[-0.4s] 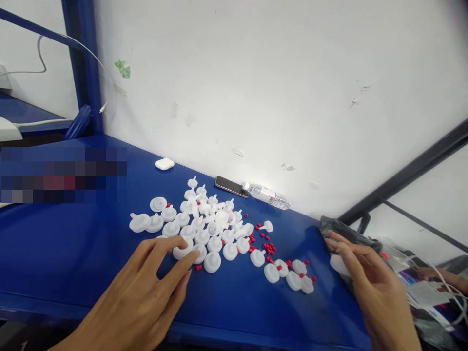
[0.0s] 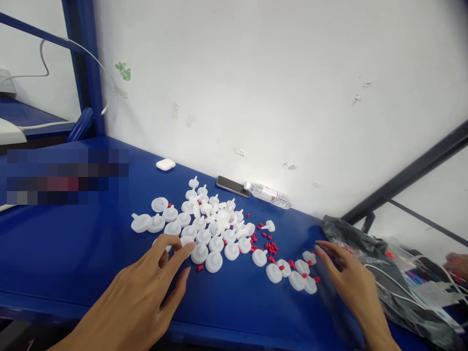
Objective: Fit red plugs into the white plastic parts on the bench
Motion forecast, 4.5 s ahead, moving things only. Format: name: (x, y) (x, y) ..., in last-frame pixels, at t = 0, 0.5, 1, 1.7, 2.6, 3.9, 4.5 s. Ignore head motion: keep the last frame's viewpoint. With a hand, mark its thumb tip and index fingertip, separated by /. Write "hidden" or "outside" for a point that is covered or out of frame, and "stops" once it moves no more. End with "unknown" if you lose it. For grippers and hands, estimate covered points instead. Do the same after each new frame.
white plastic spouted cap: (184, 245) (182, 246) (184, 251) (194, 263) (194, 285) hidden (286, 246)
small red plug: hidden hidden hidden (202, 276) (184, 316) hidden (292, 242)
left hand: (178, 264)/(198, 246) (180, 265)/(195, 245) (179, 264)/(199, 248) (179, 276)/(205, 256) (182, 281)/(183, 260) (184, 266)/(201, 248) (184, 267)/(206, 246)
right hand: (315, 250)/(314, 246) (298, 259)/(294, 262) (301, 248)/(299, 250) (194, 281)/(194, 275) (168, 339)/(180, 266) (265, 250)/(264, 246) (210, 268)/(203, 274)

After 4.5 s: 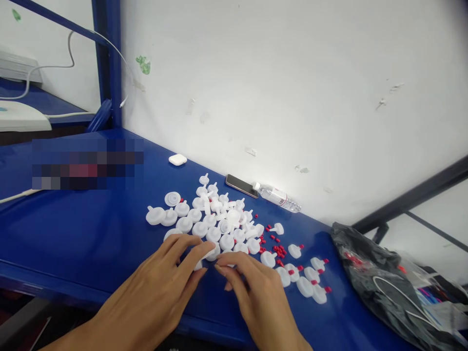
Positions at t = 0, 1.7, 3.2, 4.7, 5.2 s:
white plastic spouted cap: (196, 263) (278, 264) hidden (292, 227) (294, 225)
right hand: (221, 265)/(213, 271) (271, 272)/(262, 249) (304, 206)/(301, 203) (290, 219)/(289, 214) (288, 219)/(284, 217)

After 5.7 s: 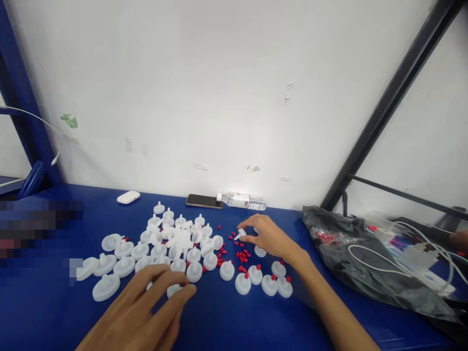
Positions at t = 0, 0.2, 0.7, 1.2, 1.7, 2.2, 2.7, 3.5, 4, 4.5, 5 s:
white plastic spouted cap: (241, 233) (242, 230) (244, 224) (243, 226) (240, 226) (232, 226) (228, 231) (229, 230) (229, 229) (224, 229) (237, 229)
small red plug: hidden hidden hidden hidden (222, 241) (219, 227) (216, 229) (218, 230) (219, 229) hidden hidden
right hand: (239, 239)/(237, 231) (239, 237)/(240, 228) (241, 230)/(241, 221) (239, 231)/(240, 223) (237, 230)/(237, 224) (230, 232)/(228, 219) (224, 240)/(221, 227) (225, 238)/(225, 225) (227, 235)/(222, 222) (219, 241)/(216, 219) (229, 235)/(225, 229)

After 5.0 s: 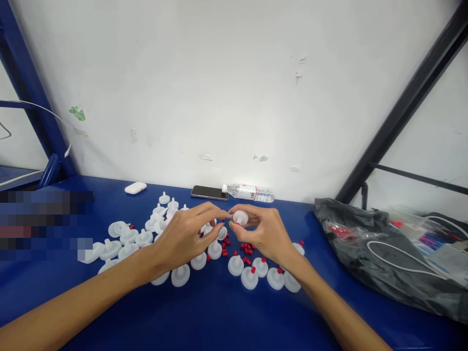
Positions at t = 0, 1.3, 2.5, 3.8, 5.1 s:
white plastic spouted cap: (240, 218) (256, 220) hidden hidden hidden
white plastic spouted cap: hidden (211, 239) (210, 234) (213, 226) (216, 231)
left hand: (220, 223)/(231, 219) (224, 240)/(219, 244) (226, 218)/(218, 226) (218, 225)/(227, 222) (219, 229)/(229, 225)
right hand: (231, 225)/(227, 219) (261, 213)/(257, 218) (237, 248)/(238, 247) (238, 251)/(236, 255) (233, 237)/(232, 237)

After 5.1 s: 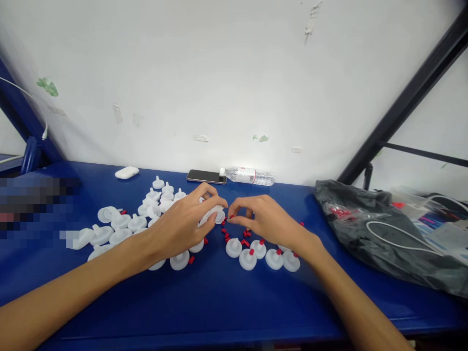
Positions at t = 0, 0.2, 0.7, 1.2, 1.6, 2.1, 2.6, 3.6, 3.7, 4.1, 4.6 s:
white plastic spouted cap: (211, 214) (211, 216) (213, 216) (214, 214) (215, 214) (216, 214) (217, 215) (219, 218) stops
left hand: (215, 212)/(226, 209) (214, 213)/(226, 210) (216, 214)/(227, 211) (218, 213)/(229, 206) (217, 214)/(230, 207) (219, 215)/(232, 208) (218, 215)/(232, 209) (218, 219)/(233, 215) (218, 220)/(232, 216) stops
right hand: (230, 220)/(229, 220) (229, 220)/(229, 221) (228, 221)/(226, 222) (229, 218)/(226, 219) (230, 212)/(229, 212) (230, 211)/(227, 212) (229, 212)/(226, 213) (231, 213)/(228, 220) stops

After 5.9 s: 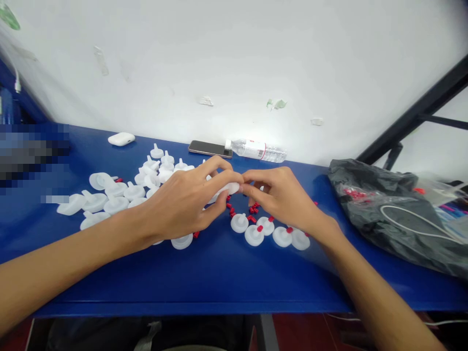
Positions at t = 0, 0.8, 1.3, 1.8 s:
right hand: (237, 187)/(235, 197) (238, 188)/(235, 195) (239, 187)/(225, 188) (239, 193)/(223, 188)

